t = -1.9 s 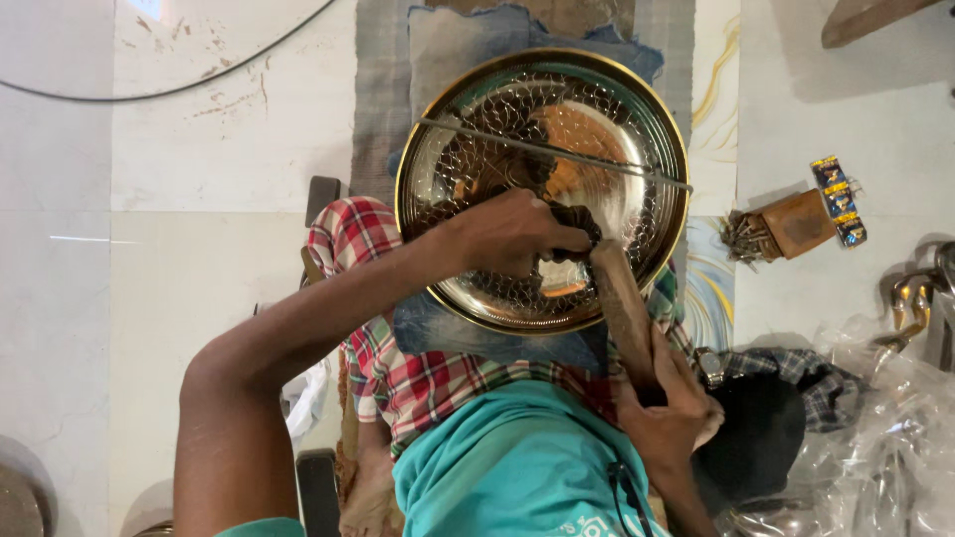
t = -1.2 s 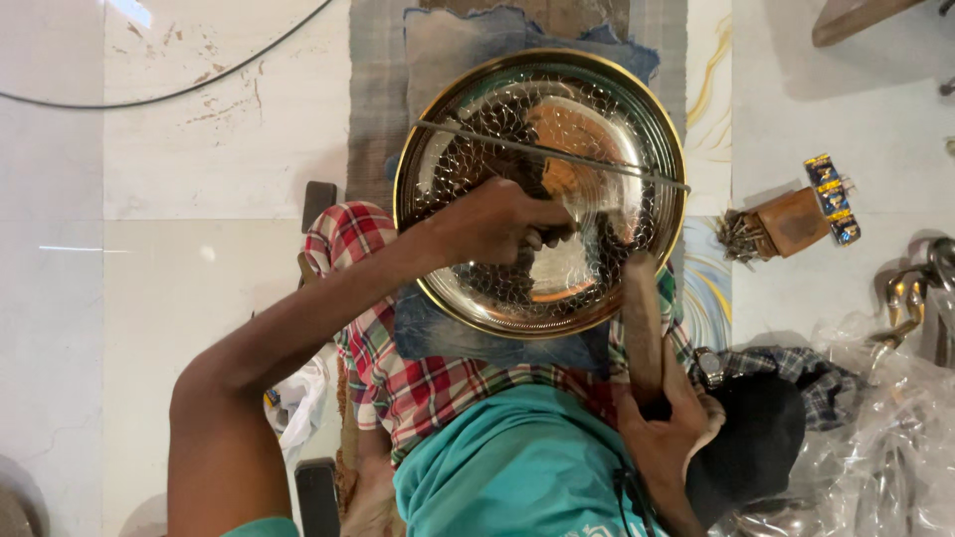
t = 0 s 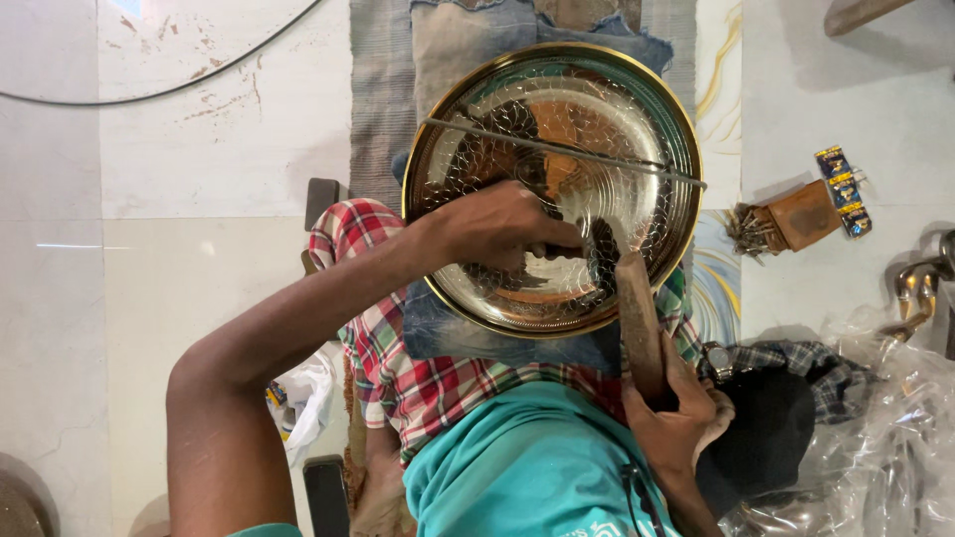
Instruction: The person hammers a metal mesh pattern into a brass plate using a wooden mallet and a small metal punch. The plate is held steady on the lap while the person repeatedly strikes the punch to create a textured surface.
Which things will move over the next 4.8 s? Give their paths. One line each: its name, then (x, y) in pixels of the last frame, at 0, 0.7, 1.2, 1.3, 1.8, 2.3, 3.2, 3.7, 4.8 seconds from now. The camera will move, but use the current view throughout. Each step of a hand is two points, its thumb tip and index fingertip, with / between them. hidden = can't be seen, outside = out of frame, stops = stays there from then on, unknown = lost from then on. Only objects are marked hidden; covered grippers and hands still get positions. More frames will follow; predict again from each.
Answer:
wooden mallet stick: (642, 337) (653, 237) (621, 221) (645, 236) (661, 262) (646, 329) (672, 332) (666, 251) (656, 257)
small metal punch: (567, 251) (523, 231) (519, 234) (525, 234) (559, 235) (576, 256) (581, 259) (537, 228) hidden
left hand: (531, 240)/(590, 244) (516, 258)/(519, 219) (512, 259)/(518, 225) (514, 256)/(518, 229) (525, 250)/(557, 227) (532, 248)/(585, 246) (545, 246)/(593, 251) (517, 258)/(538, 219) (531, 256)/(552, 239)
right hand: (632, 383)/(669, 339) (675, 284)/(658, 211) (641, 274)/(618, 181) (659, 271)/(581, 210) (661, 311)/(689, 231) (631, 378)/(669, 321) (642, 369)/(688, 329) (685, 305)/(672, 224) (685, 305)/(649, 233)

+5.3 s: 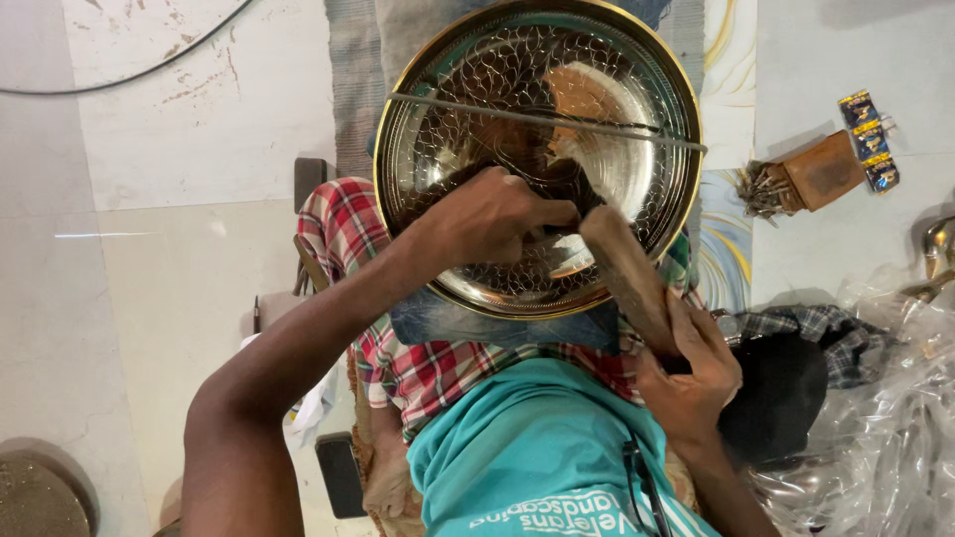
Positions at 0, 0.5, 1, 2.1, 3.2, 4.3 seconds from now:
wooden mallet stick: (645, 301) (668, 299) (668, 291) (689, 195) (674, 251) (668, 289)
small metal punch: (567, 227) (577, 223) (573, 215) (498, 202) (548, 214) (586, 219)
left hand: (525, 233)/(573, 216) (538, 232)/(586, 214) (554, 226)/(577, 206) (509, 226)/(516, 208) (538, 232)/(565, 208) (559, 223)/(591, 212)
right hand: (651, 341)/(675, 287) (640, 339)/(693, 292) (652, 336)/(694, 285) (710, 237)/(635, 155) (691, 294)/(692, 214) (664, 335)/(697, 285)

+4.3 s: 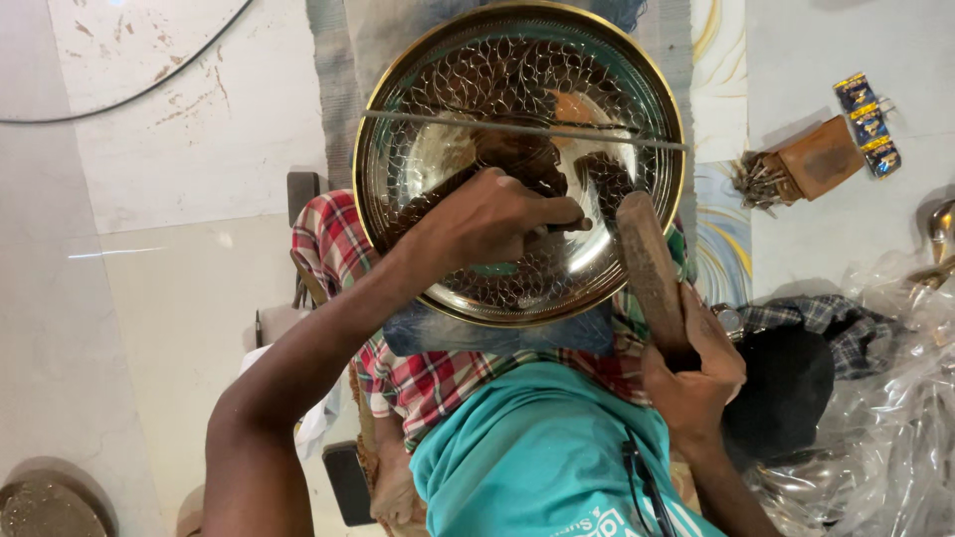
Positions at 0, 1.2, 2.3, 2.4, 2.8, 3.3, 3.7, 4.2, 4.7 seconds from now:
wooden mallet stick: (661, 291) (669, 215) (695, 198) (642, 247) (663, 244) (547, 200) (632, 167) (618, 208) (565, 184)
small metal punch: (575, 224) hidden (381, 191) (358, 142) (427, 195) (453, 208) stops
left hand: (547, 229)/(579, 217) (509, 236)/(518, 212) (393, 187)/(396, 178) (380, 128)/(380, 112) (454, 208)/(433, 178) (463, 244)/(441, 196) (470, 239)/(461, 209) (475, 235)/(495, 199) (465, 241)/(454, 197)
right hand: (659, 337)/(689, 286) (673, 233)/(605, 176) (645, 249)/(668, 226) (607, 281)/(625, 265) (623, 304)/(636, 286) (596, 255)/(519, 162) (632, 220)/(525, 169) (651, 239)/(592, 181) (605, 231)/(525, 150)

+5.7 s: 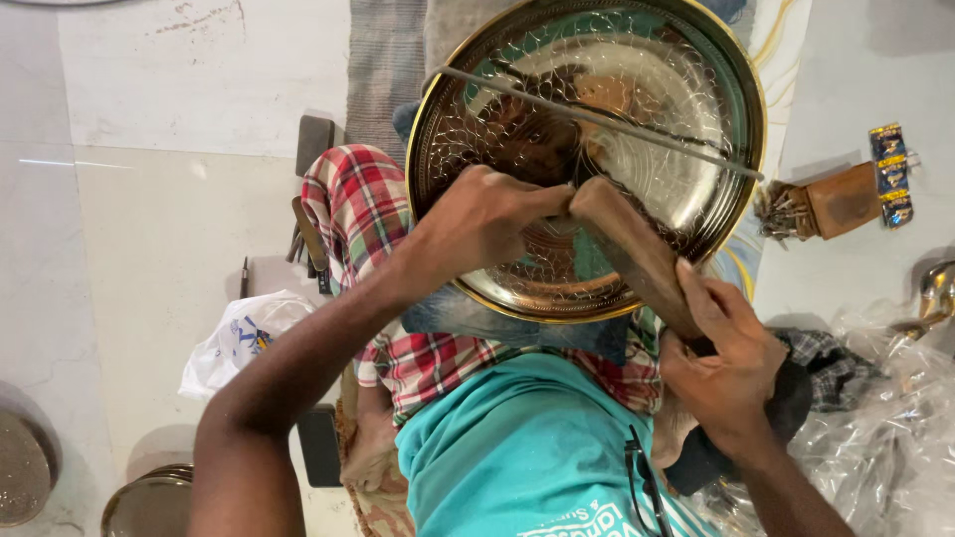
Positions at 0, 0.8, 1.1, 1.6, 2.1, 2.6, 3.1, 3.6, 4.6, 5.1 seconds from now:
wooden mallet stick: (667, 282) (623, 199) (639, 193) (680, 284) (687, 219) (638, 206) (636, 198) (679, 265) (632, 208) (693, 222)
small metal punch: (567, 212) (507, 202) (507, 204) (580, 213) (534, 200) (501, 207) (520, 205) (519, 204) (515, 201) (541, 206)
left hand: (533, 223)/(579, 198) (505, 235)/(508, 191) (503, 235)/(507, 192) (530, 219)/(588, 196) (516, 229)/(528, 184) (506, 235)/(500, 193) (513, 228)/(520, 197) (545, 234)/(587, 189) (509, 231)/(511, 186) (524, 227)/(527, 200)
right hand: (672, 333)/(688, 266) (667, 259)/(646, 162) (672, 237)/(591, 144) (664, 316)/(704, 252) (709, 264)/(676, 177) (663, 260)/(607, 153) (672, 238)/(613, 137) (686, 305)/(702, 235) (658, 257)/(623, 156) (706, 257)/(627, 181)

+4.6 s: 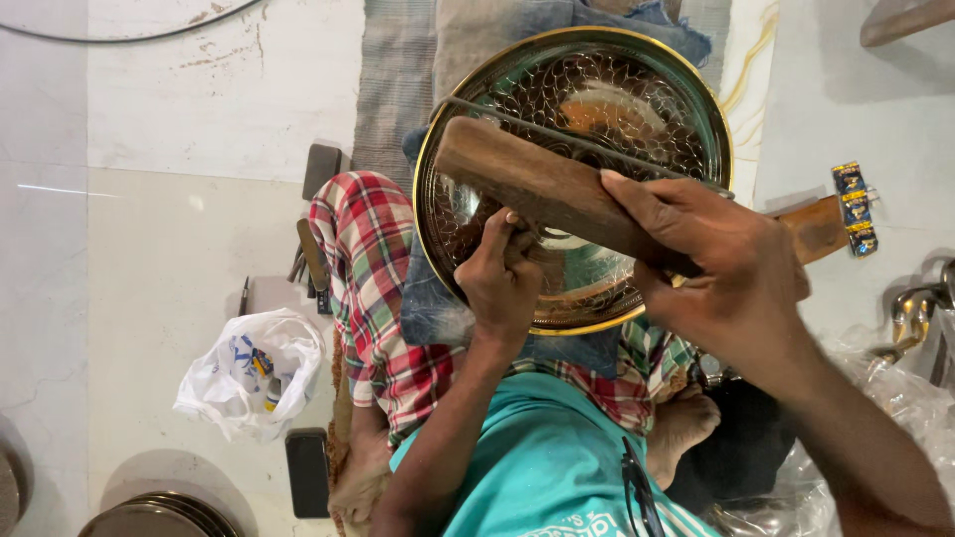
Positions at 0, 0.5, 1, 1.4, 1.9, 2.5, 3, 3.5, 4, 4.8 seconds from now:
wooden mallet stick: (619, 212) (674, 236) (669, 277) (686, 235) (732, 300) (700, 389) stops
small metal punch: (513, 222) (537, 228) (557, 233) (536, 230) (497, 216) (507, 217) (504, 219) (503, 218) (494, 220) (487, 216)
steel tumbler: hidden hidden hidden hidden hidden outside outside outside (807, 320) (826, 336)
left hand: (507, 250)/(510, 208) (521, 247)/(524, 222) (534, 240)/(578, 214) (530, 247)/(537, 210) (510, 228)/(510, 206) (527, 228)/(522, 208) (527, 227)/(518, 210) (526, 228)/(519, 209) (525, 230)/(515, 212) (509, 234)/(515, 208)
right hand: (645, 268)/(611, 174) (689, 273)/(615, 204) (674, 315)/(683, 251) (659, 279)/(633, 199) (694, 327)/(750, 282) (876, 166)/outside (930, 97)/outside (822, 244)/(937, 182) (726, 305)/(798, 282) (751, 280)/(813, 286)

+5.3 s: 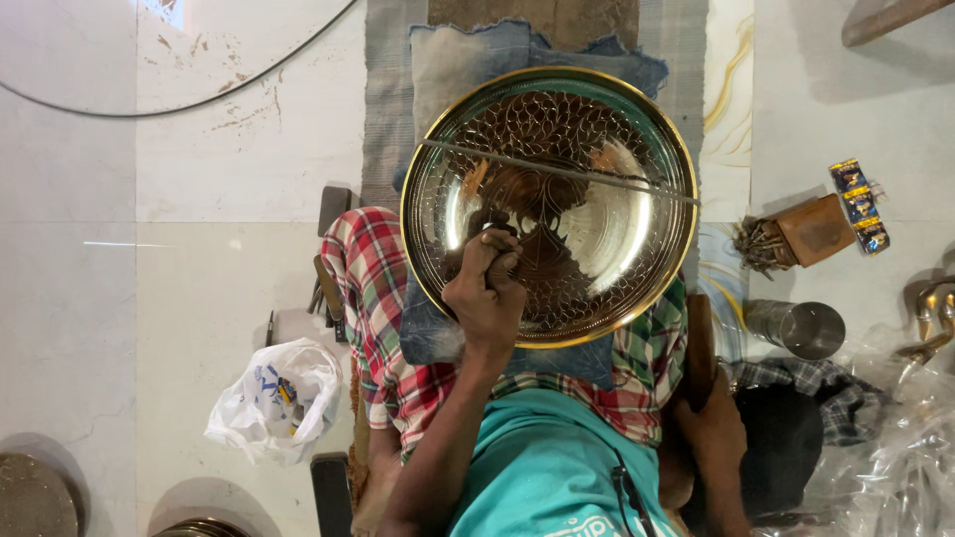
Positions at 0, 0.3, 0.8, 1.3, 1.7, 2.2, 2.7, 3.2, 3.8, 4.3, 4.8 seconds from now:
wooden mallet stick: (701, 380) (740, 359) (583, 239) (593, 211) (667, 308) (631, 306) (555, 224) (576, 249) (605, 252) (574, 238) (710, 225)
small metal punch: (492, 243) (508, 248) (496, 260) (524, 242) (555, 255) (492, 247) (498, 248) (520, 249) (517, 248) (499, 255) (437, 231)
left hand: (498, 259)/(508, 243) (505, 268)/(510, 245) (502, 275)/(501, 235) (508, 274)/(520, 236) (516, 270)/(547, 251) (493, 259)/(503, 242) (501, 277)/(500, 237) (512, 268)/(526, 234) (510, 271)/(518, 230) (511, 281)/(503, 246) (438, 216)/(447, 209)
right hand: (672, 385)/(711, 352) (684, 395)/(715, 351) (587, 260)/(499, 207) (634, 281)/(594, 198) (645, 336)/(670, 290) (621, 346)/(651, 290) (597, 272)/(544, 189) (620, 290)/(584, 215) (646, 298)/(599, 222) (594, 273)/(528, 209) (668, 269)/(700, 235)

